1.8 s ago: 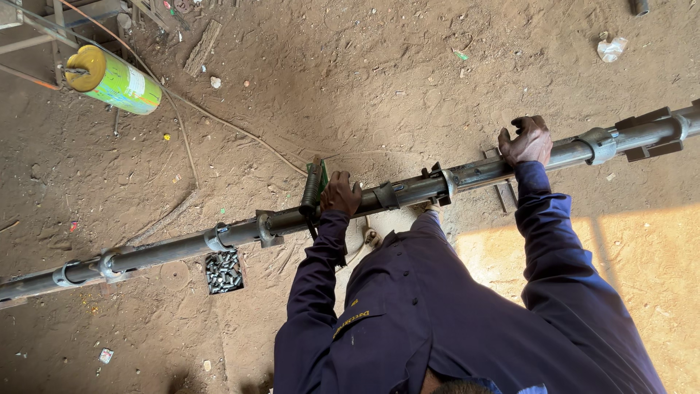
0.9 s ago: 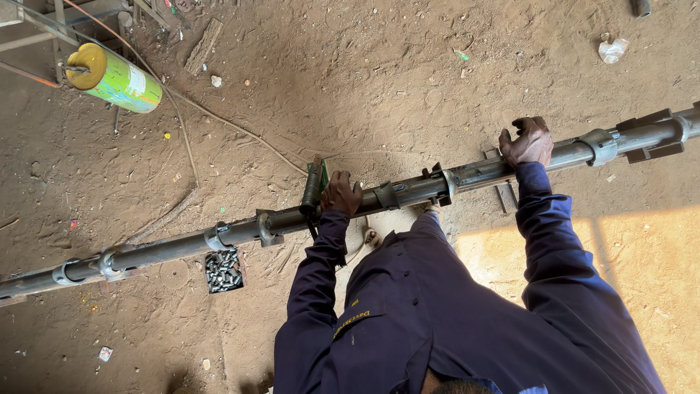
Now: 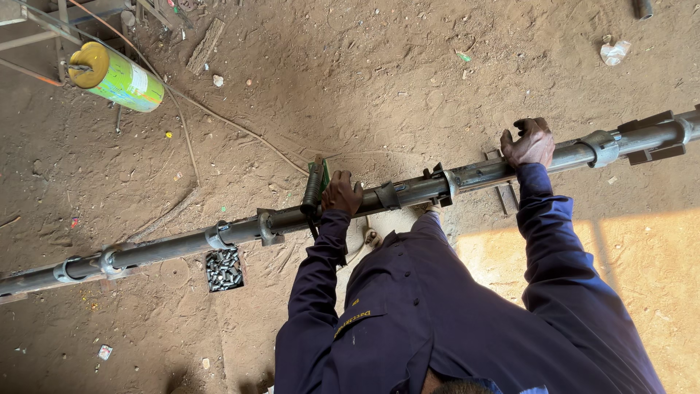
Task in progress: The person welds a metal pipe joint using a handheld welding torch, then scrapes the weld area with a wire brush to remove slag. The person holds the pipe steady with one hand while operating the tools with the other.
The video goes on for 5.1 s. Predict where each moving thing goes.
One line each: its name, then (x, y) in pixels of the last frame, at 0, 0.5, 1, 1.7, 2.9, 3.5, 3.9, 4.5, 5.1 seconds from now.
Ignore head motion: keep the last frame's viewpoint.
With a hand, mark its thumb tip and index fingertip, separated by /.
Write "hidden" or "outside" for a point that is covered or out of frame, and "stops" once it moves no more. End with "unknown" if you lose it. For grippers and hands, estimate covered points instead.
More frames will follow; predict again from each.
left hand: (359, 181)/(349, 177) (360, 181)/(349, 177) (360, 181)/(349, 177) (362, 184)/(353, 180) (343, 185)/(337, 180) (334, 183)/(330, 180) (334, 184)/(329, 179) (345, 182)/(336, 177) (355, 183)/(347, 180)
right hand: (504, 128)/(516, 121) (504, 128)/(516, 121) (505, 128)/(516, 121) (506, 130)/(518, 125) (484, 145)/(494, 134) (477, 147)/(486, 135) (475, 148)/(484, 136) (488, 141)/(499, 128) (496, 138)/(509, 126)

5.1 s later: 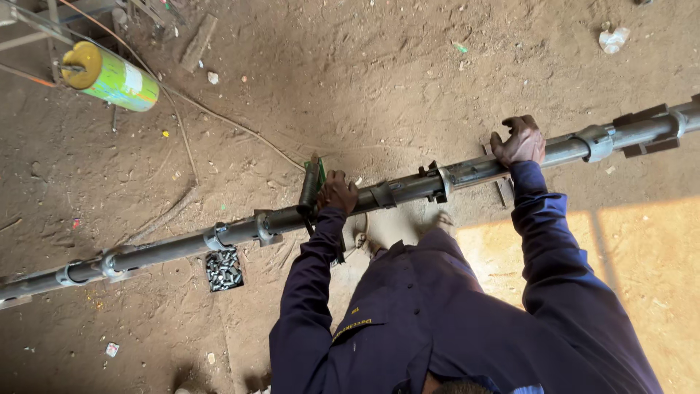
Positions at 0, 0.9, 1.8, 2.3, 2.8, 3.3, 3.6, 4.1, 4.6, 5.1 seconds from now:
left hand: (352, 180)/(344, 177) (345, 181)/(336, 178) (345, 181)/(336, 177) (336, 182)/(328, 179) (329, 182)/(321, 180) (332, 184)/(323, 176) (333, 184)/(324, 178) (333, 181)/(325, 176) (339, 183)/(330, 176) (342, 181)/(334, 174)
right hand: (492, 132)/(504, 120) (484, 136)/(495, 123) (483, 135)/(494, 122) (481, 136)/(492, 129) (474, 139)/(485, 132) (475, 140)/(485, 129) (477, 141)/(488, 129) (477, 141)/(487, 127) (482, 141)/(494, 128) (483, 137)/(495, 123)

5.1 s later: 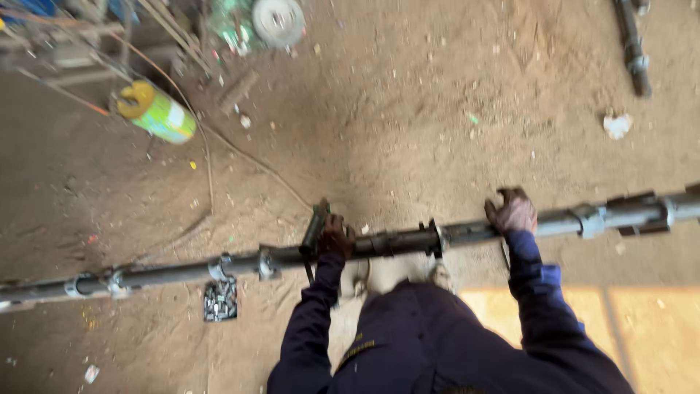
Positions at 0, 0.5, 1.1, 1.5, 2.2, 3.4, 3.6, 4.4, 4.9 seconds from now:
right hand: (487, 201)/(499, 190) (488, 202)/(500, 192) (485, 202)/(498, 191) (484, 202)/(496, 190) (482, 203)/(494, 191) (488, 196)/(500, 188) (489, 193)/(502, 185) (496, 192)/(505, 186) (497, 190)/(505, 187)

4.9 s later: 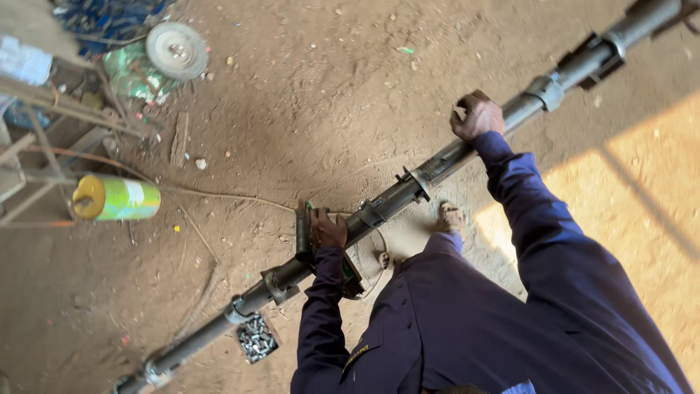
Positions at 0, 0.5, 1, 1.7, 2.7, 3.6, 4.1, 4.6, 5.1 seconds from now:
left hand: (338, 214)/(328, 210) (340, 210)/(329, 206) (341, 210)/(331, 206) (341, 210)/(330, 206) (340, 209)/(328, 206) (339, 215)/(330, 211) (339, 215)/(329, 209) (336, 218)/(325, 215) (323, 221)/(313, 217)
right hand: (450, 108)/(456, 101) (450, 107)/(457, 97) (451, 107)/(459, 98) (451, 108)/(458, 98) (450, 108)/(457, 97) (452, 111)/(459, 104) (451, 112)/(458, 104) (447, 117)/(453, 107) (437, 132)/(443, 123)

